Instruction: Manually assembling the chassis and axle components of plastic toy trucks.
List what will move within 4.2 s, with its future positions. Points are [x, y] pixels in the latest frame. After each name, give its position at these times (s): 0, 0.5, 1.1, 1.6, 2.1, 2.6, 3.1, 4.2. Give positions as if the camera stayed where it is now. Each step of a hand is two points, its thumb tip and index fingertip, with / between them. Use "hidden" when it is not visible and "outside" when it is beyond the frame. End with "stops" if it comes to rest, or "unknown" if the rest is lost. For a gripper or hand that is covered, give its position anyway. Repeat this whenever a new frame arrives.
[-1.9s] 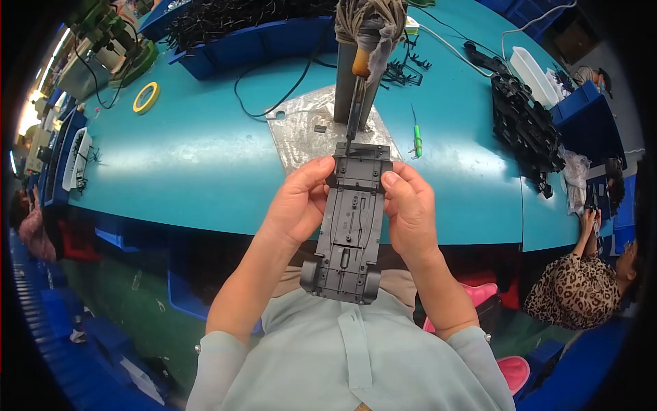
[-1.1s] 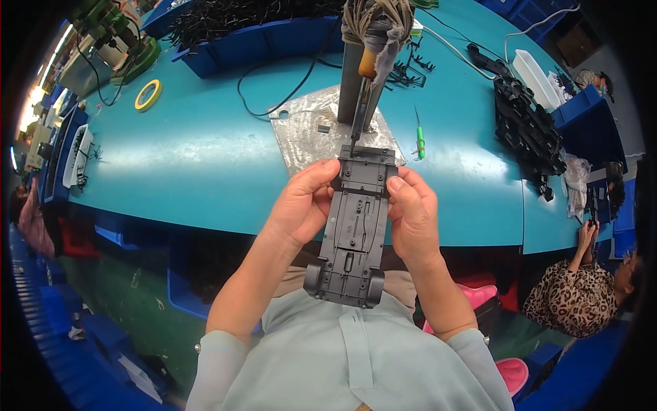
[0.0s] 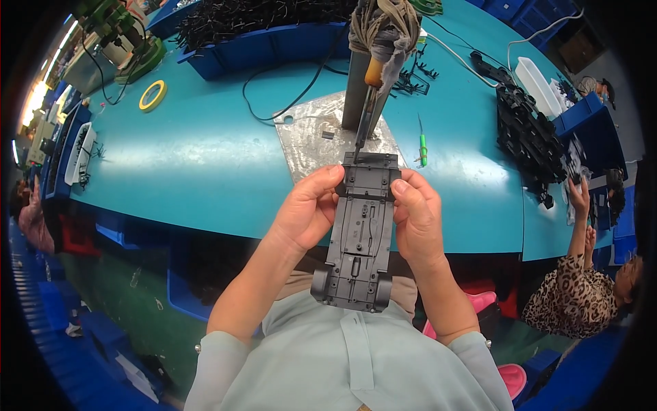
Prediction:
black toy truck chassis: [360, 231] [345, 235] [343, 231] [343, 230] [345, 230] [345, 229] [345, 231] [346, 251]
left hand: [335, 166]/[347, 170] [311, 176]/[324, 179] [310, 171]/[324, 173] [310, 170]/[324, 173] [310, 169]/[325, 172] [312, 169]/[326, 173] [311, 172]/[324, 176] [333, 211]/[333, 220]
right hand: [398, 181]/[387, 174] [375, 186]/[364, 179] [373, 178]/[360, 174] [375, 177]/[361, 174] [374, 176]/[362, 175] [374, 176]/[363, 175] [375, 179]/[363, 177] [362, 214]/[360, 218]

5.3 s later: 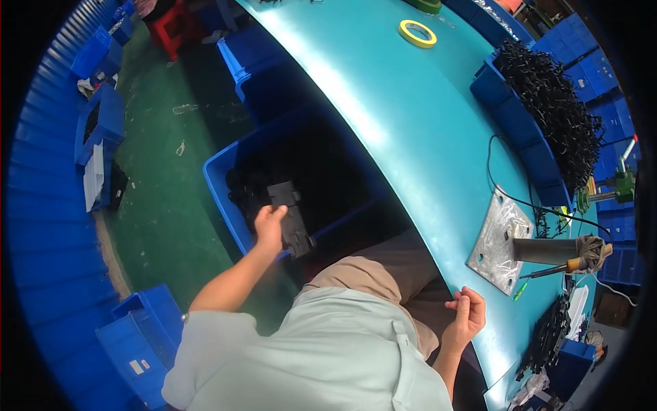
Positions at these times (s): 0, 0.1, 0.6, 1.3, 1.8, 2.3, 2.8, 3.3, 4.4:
black toy truck chassis: [291, 219] [273, 228] hidden hidden hidden hidden hidden hidden hidden
bunch of black plastic axle parts: hidden hidden hidden hidden hidden [583, 155] [574, 137] [574, 131] [582, 236]
soldering iron stand with metal base: [518, 250] [518, 250] [518, 250] [511, 245] [511, 220] stops
left hand: [284, 208]/[282, 207] [265, 213]/[261, 215] [257, 230]/[251, 234] [448, 260]/[477, 218] [454, 232]/[483, 190] [450, 234]/[479, 193] [454, 238]/[479, 197] [456, 238]/[480, 197] [468, 198]/[476, 182]
right hand: [465, 296]/[464, 290] [466, 293]/[465, 287] [456, 295]/[457, 288] [485, 284]/[507, 271] [483, 259]/[502, 243] [575, 175]/[600, 164] [568, 136]/[586, 133] [572, 138]/[588, 132] [596, 248]/[605, 230]

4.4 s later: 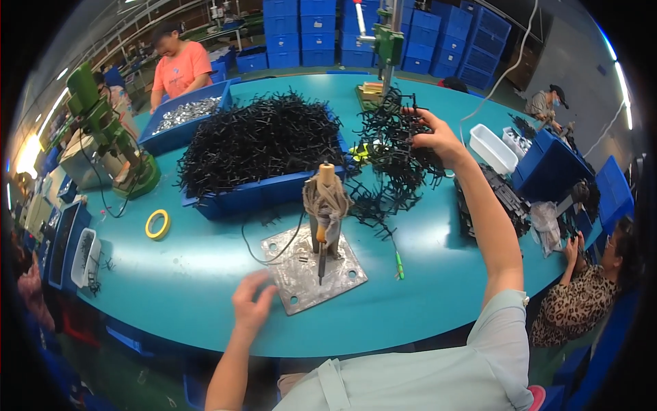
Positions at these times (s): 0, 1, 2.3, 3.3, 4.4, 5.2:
black toy truck chassis: [450, 160] [450, 160] [450, 160] [450, 160] [446, 151] [436, 267]
bunch of black plastic axle parts: [395, 152] [396, 211] stops
left hand: [274, 289]/[266, 275] [258, 223]/[261, 214] [391, 266]/[388, 256] [402, 287]/[381, 258] [382, 320]/[390, 309] [370, 318]/[381, 313]
right hand: [413, 141]/[405, 112] [408, 195]/[409, 175] [505, 185]/[518, 180] [494, 207]/[504, 203] [450, 151]/[449, 149] [476, 246]/[475, 236]

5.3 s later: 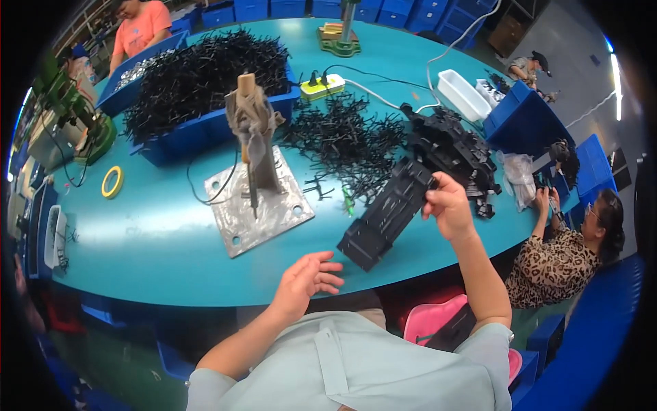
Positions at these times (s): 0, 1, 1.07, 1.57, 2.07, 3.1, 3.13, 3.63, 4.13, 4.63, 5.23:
black toy truck chassis: [389, 214] [240, 301] [236, 298] [240, 283] [235, 275] [259, 282] [260, 281] [258, 278] [233, 260] stops
black plastic axle part: [318, 188] [318, 188] [318, 188] [318, 188] [318, 188] [316, 188] [316, 188] [307, 230] [302, 240] [296, 247] [179, 273]
soldering iron stand with metal base: [265, 185] [265, 185] [265, 185] [265, 185] [264, 191] [251, 188] stops
left hand: [316, 261]/[331, 254] [242, 335]/[237, 318] [239, 334]/[235, 318] [241, 321]/[236, 306] [236, 309]/[233, 293] [263, 310]/[259, 299] [263, 309]/[259, 298] [261, 305]/[259, 294] [247, 292]/[230, 271] [240, 288]/[224, 271] [185, 283]/[189, 282]
right hand: [430, 191]/[429, 181] [316, 230]/[312, 218] [321, 229]/[316, 218] [334, 241]/[328, 222] [306, 222]/[301, 195] [326, 200]/[321, 190] [325, 200]/[320, 191] [327, 220]/[324, 224] [320, 227]/[316, 232] [316, 233]/[312, 238] [308, 266]/[301, 264]

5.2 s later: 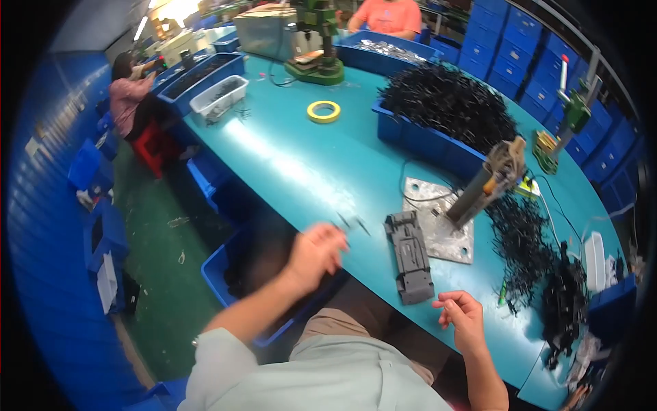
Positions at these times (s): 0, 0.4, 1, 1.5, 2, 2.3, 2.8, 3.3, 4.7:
black toy truck chassis: [410, 257] [410, 257] [410, 257] [410, 257] [404, 265] [401, 268] [395, 268] [391, 266] [408, 282]
black plastic axle part: [349, 226] [248, 115] hidden hidden hidden hidden hidden hidden hidden
black plastic axle part: hidden hidden [502, 282] [503, 274] [408, 293] [400, 298] [390, 303] [388, 306] [385, 317]
left hand: [341, 237]/[342, 238] [257, 142]/[260, 144] [377, 269]/[379, 264] [396, 269]/[393, 273] [394, 286]/[387, 292] [390, 291]/[389, 295] [384, 294]/[386, 293] [381, 296]/[381, 292] [377, 306]/[373, 311]
right hand: [447, 301]/[440, 296] [477, 298]/[481, 291] [509, 282]/[508, 275] [505, 277]/[509, 270] [423, 302]/[418, 295] [418, 308]/[410, 300] [404, 315]/[398, 306] [402, 302]/[404, 304] [396, 317]/[397, 314]

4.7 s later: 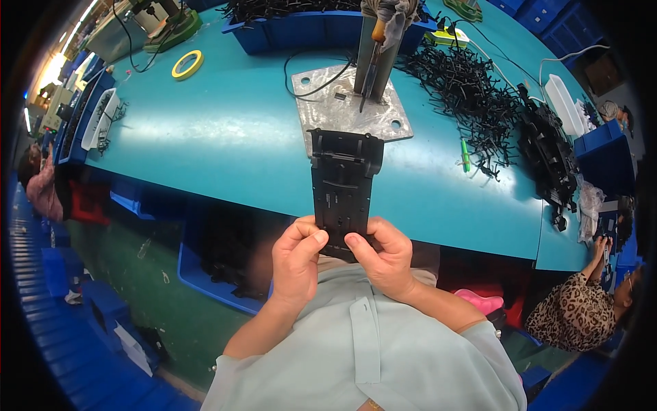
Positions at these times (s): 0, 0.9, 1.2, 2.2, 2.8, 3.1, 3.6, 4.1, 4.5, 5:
black toy truck chassis: [343, 193] [339, 193] [389, 203] [393, 171] [381, 133] [382, 128] stops
left hand: [322, 236]/[320, 244] [319, 240]/[310, 226] [352, 245]/[361, 235] [343, 171]/[351, 175] [333, 123]/[344, 129] [333, 112]/[344, 120] [332, 109]/[342, 116] [333, 107]/[343, 115] stops
right hand: [350, 240]/[350, 235] [348, 234]/[346, 222] [365, 239]/[362, 226] [391, 178]/[376, 175] [383, 133]/[364, 138] [383, 127]/[362, 128] [383, 125]/[362, 122] stops

